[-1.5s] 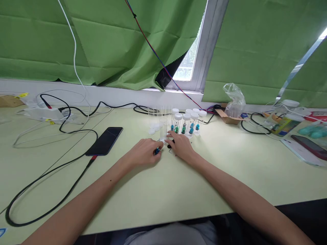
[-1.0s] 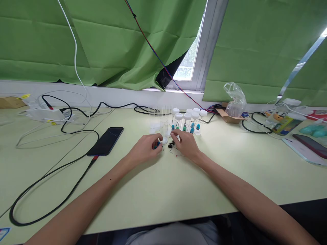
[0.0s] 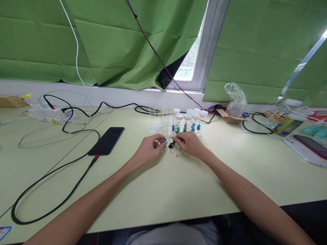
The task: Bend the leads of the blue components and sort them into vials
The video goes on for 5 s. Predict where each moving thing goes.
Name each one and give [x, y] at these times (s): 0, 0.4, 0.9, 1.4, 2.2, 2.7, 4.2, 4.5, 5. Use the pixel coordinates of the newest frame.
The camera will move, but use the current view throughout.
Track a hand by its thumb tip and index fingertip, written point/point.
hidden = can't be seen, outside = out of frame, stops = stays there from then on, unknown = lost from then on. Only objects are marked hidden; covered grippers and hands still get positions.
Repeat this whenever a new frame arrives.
blue component with wire leads: [163, 149] [167, 148] [167, 152] [168, 153] [168, 153] [171, 157] stops
left hand: [168, 142]/[167, 143] [169, 151]/[171, 150] [170, 155]/[172, 153] [170, 156]/[171, 152] [169, 146]/[169, 149] [172, 151]/[171, 150] [176, 157]/[174, 151] [176, 155]/[173, 152] [169, 142]/[169, 147]
right hand: [174, 138]/[180, 145] [178, 150]/[181, 151] [180, 149]/[180, 152] [179, 148]/[178, 152] [175, 145]/[174, 149] [175, 145]/[174, 148] [175, 140]/[173, 140] [175, 139]/[174, 136] [176, 136]/[176, 136]

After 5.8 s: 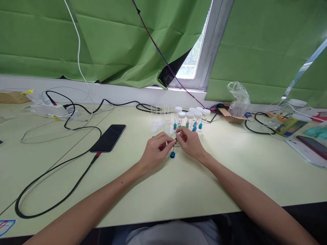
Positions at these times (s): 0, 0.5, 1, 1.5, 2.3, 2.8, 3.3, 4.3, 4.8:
blue component with wire leads: [161, 147] [161, 147] [161, 147] [161, 147] [161, 147] [161, 147] [161, 147] [165, 150] [167, 152]
left hand: [174, 142]/[174, 146] [174, 143]/[174, 147] [172, 140]/[171, 146] [163, 135]/[154, 145] [174, 143]/[173, 141] [175, 149]/[172, 153] [174, 147]/[171, 151] [173, 145]/[169, 151] [171, 143]/[167, 149]
right hand: [177, 135]/[176, 135] [177, 136]/[176, 136] [177, 136]/[176, 137] [176, 136]/[176, 137] [174, 139]/[178, 146] stops

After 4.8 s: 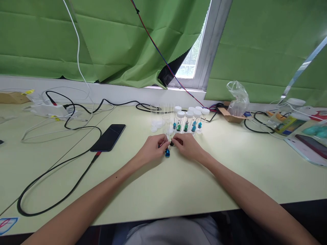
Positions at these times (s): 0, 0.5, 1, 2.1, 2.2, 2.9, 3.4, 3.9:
blue component with wire leads: [167, 154] [159, 146] stops
blue component with wire leads: [167, 150] [159, 139] [160, 141] stops
left hand: [170, 142]/[166, 148] [160, 129]/[155, 134] [161, 131]/[156, 136] [163, 133]/[159, 139] stops
right hand: [173, 140]/[176, 146] [168, 147]/[164, 146] [167, 147]/[166, 150] [162, 147]/[165, 146] [163, 147]/[166, 147] [165, 144]/[165, 146] [167, 146]/[166, 147] [168, 146]/[167, 149]

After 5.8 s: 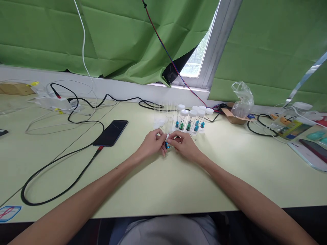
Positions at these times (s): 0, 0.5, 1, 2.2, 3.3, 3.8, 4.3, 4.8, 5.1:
right hand: [166, 140]/[169, 142] [167, 140]/[169, 141] [167, 140]/[169, 141] [175, 144]/[171, 145] [178, 142]/[176, 145] [178, 141]/[176, 143] [176, 136]/[175, 137] [178, 130]/[178, 132] [177, 129]/[179, 129]

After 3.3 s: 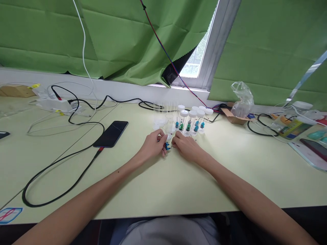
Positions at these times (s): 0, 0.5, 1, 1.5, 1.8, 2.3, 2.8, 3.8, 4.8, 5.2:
right hand: [178, 143]/[176, 146] [178, 141]/[176, 144] [176, 136]/[174, 138] [177, 131]/[178, 133] [177, 130]/[179, 130] [175, 132]/[177, 132] [173, 135]/[173, 138] [171, 139]/[169, 141] [171, 141]/[167, 142] [171, 141]/[167, 143]

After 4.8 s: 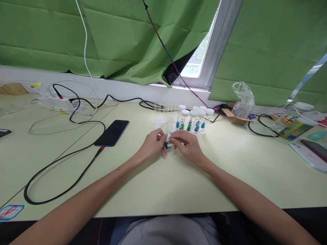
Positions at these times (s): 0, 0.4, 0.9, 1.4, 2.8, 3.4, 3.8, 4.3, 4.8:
right hand: [172, 140]/[168, 142] [172, 140]/[168, 142] [173, 139]/[168, 142] [173, 139]/[168, 143] [171, 141]/[168, 143] [170, 142]/[169, 145] [169, 142]/[169, 144] [171, 139]/[170, 143] [172, 138]/[170, 135]

